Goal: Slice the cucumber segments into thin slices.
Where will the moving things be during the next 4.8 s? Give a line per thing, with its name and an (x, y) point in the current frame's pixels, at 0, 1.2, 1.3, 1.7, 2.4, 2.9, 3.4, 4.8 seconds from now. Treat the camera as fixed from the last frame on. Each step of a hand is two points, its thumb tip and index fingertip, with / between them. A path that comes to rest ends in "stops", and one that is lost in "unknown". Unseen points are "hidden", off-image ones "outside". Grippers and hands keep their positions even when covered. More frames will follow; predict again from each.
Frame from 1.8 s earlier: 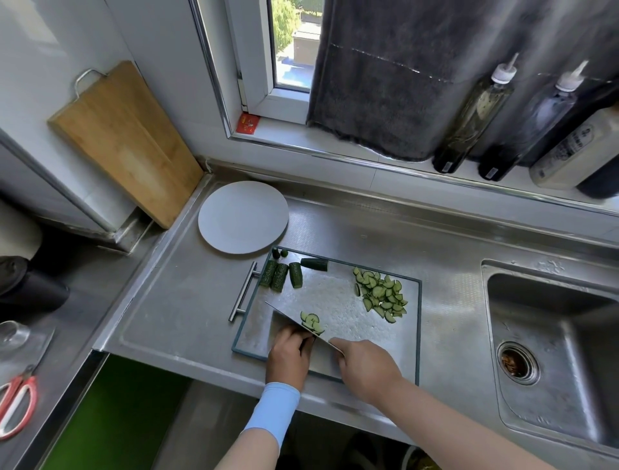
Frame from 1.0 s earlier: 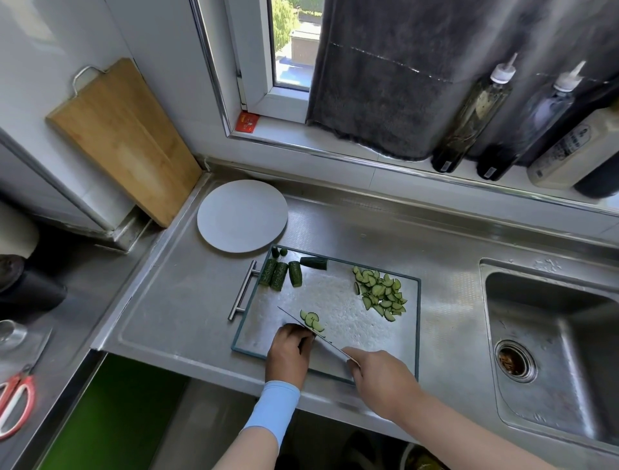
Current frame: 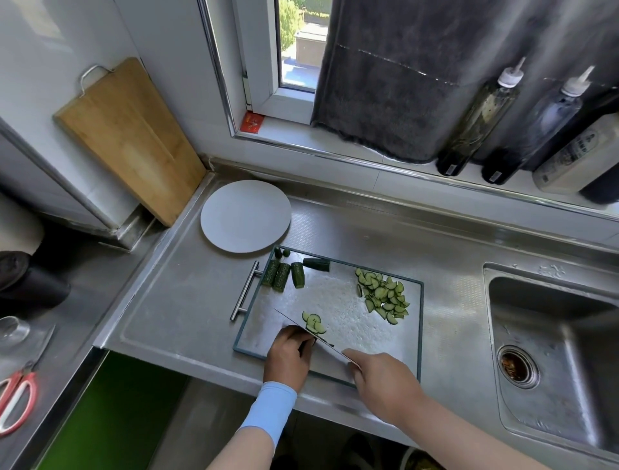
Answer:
steel cleaver: (314, 336) (312, 337) (314, 339) (315, 336) (300, 328) (314, 339) (302, 331) (296, 332)
right hand: (354, 361)/(346, 360) (348, 358)/(340, 354) (350, 360)/(342, 359) (354, 358)/(350, 371) (341, 347)/(334, 355) (357, 357)/(353, 358) (345, 351)/(337, 361) (340, 353)/(338, 363)

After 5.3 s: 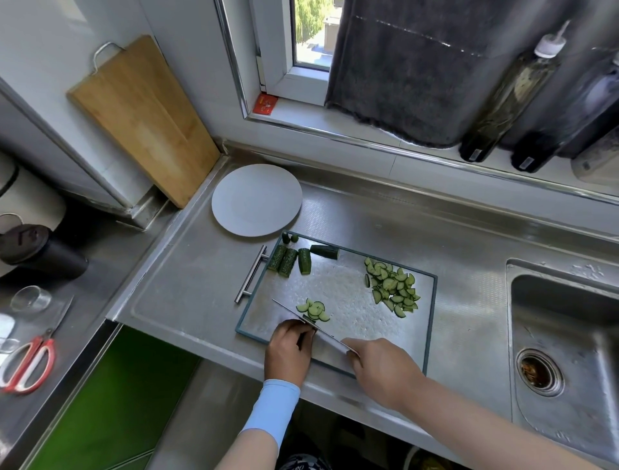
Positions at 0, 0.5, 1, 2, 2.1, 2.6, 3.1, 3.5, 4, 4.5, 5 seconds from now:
steel cleaver: (312, 327) (296, 316) (310, 326) (302, 321) (307, 324) (301, 322) (295, 320) (309, 330) (295, 321) (306, 328) (303, 326)
right hand: (353, 350)/(351, 360) (337, 337)/(337, 352) (352, 350)/(353, 362) (343, 345)/(343, 357) (348, 347)/(347, 360) (346, 346)/(347, 360) (337, 342)/(336, 355) (352, 352)/(352, 364) (339, 345)/(339, 360) (347, 351)/(348, 362) (346, 351)/(350, 367)

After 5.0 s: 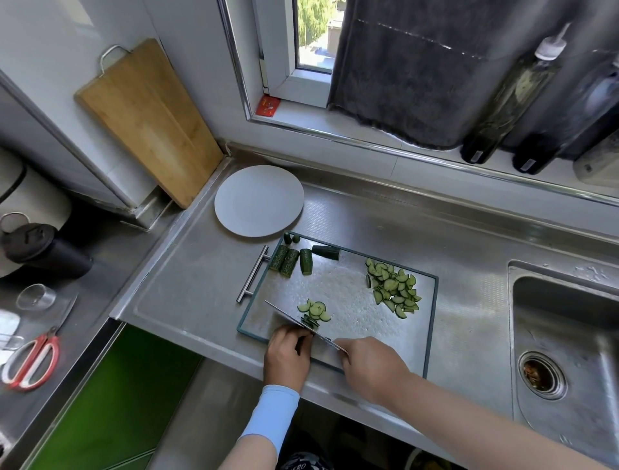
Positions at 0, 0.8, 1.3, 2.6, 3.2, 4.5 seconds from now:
right hand: (346, 351)/(351, 367) (352, 355)/(348, 363) (343, 352)/(340, 363) (334, 349)/(332, 361) (346, 357)/(347, 371) (343, 357)/(342, 370)

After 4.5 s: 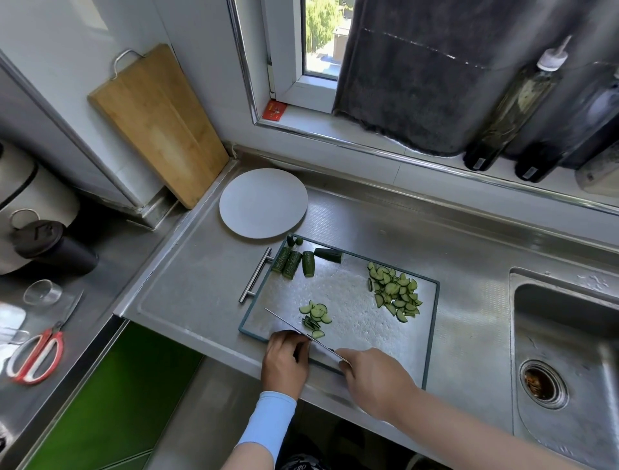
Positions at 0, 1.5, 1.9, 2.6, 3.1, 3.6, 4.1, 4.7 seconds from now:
steel cleaver: (306, 336) (303, 334) (292, 328) (308, 336) (297, 328) (300, 330) (304, 336) (297, 330)
right hand: (344, 359)/(342, 372) (342, 358)/(350, 377) (333, 351)/(337, 367) (347, 359)/(358, 378) (336, 351)/(344, 370) (338, 355)/(345, 372) (342, 360)/(351, 379) (335, 355)/(341, 372)

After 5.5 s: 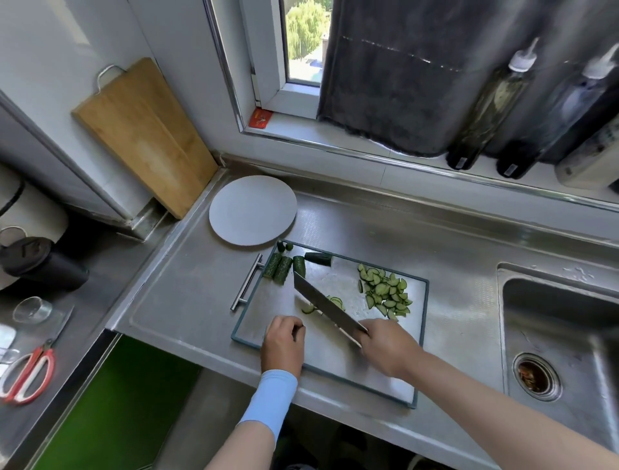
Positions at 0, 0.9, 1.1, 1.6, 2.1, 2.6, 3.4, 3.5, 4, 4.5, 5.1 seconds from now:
steel cleaver: (328, 307) (359, 307) (347, 306) (338, 301) (329, 300) (320, 323) (351, 306) (362, 298) (349, 286) (328, 279) (337, 279)
small batch of cucumber slices: (326, 305) (344, 295) (341, 288) (328, 280) (315, 279) (315, 279) (362, 283) (370, 282) (361, 285) stops
tapered dark cucumber segment: (318, 259) (318, 259) (318, 259) (318, 259) (318, 259) (318, 259) (324, 258) (324, 258) (308, 249) (308, 312) (303, 308)
thick green cucumber segment: (299, 266) (299, 266) (299, 266) (299, 266) (299, 266) (299, 266) (299, 266) (299, 266) (299, 266) (299, 266) (307, 255)
left hand: (299, 330)/(302, 328) (347, 305)/(344, 290) (336, 289)/(336, 280) (323, 273)/(337, 279) (301, 273)/(329, 271) (277, 280)/(291, 278) (313, 259)/(325, 244) (316, 257)/(325, 245) (307, 257)/(305, 245) (302, 301)/(307, 293) (298, 264)/(308, 257)
right hand: (358, 330)/(365, 349) (370, 321)/(384, 318) (368, 314)/(377, 314) (376, 313)/(378, 313) (366, 316)/(362, 314) (347, 353)/(354, 363) (372, 334)/(379, 348) (379, 329)/(386, 343) (364, 314)/(365, 324) (341, 309)/(342, 315) (348, 309)/(348, 318)

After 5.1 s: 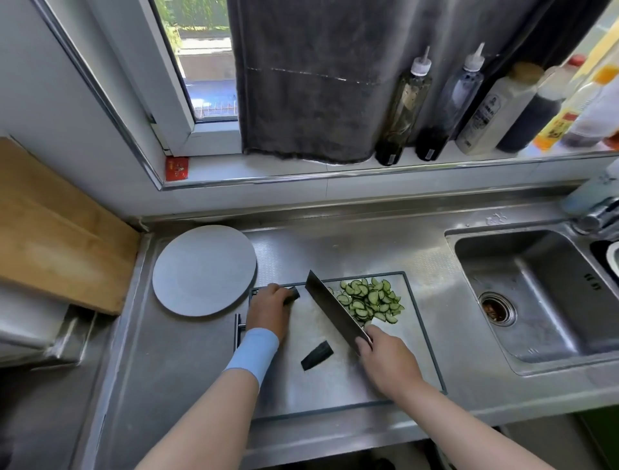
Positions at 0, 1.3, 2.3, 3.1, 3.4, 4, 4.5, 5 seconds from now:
steel cleaver: (336, 310) (329, 333) (324, 337) (335, 344) (334, 341) (325, 337) (334, 345) (323, 338)
tapered dark cucumber segment: (316, 356) (335, 345) (331, 348) stops
left hand: (285, 308)/(291, 297) (330, 348)/(332, 337) (333, 365)/(333, 355) (330, 358)/(331, 349) (330, 357)/(334, 350) (333, 362)/(335, 355) (330, 357)/(335, 350) (334, 362)/(334, 357)
right hand: (360, 335)/(363, 345) (370, 353)/(361, 354) (367, 353)/(361, 355) (382, 361)/(365, 349) (380, 358)/(366, 353) (367, 355)/(353, 349) (377, 362)/(360, 351) (369, 356)/(356, 356)

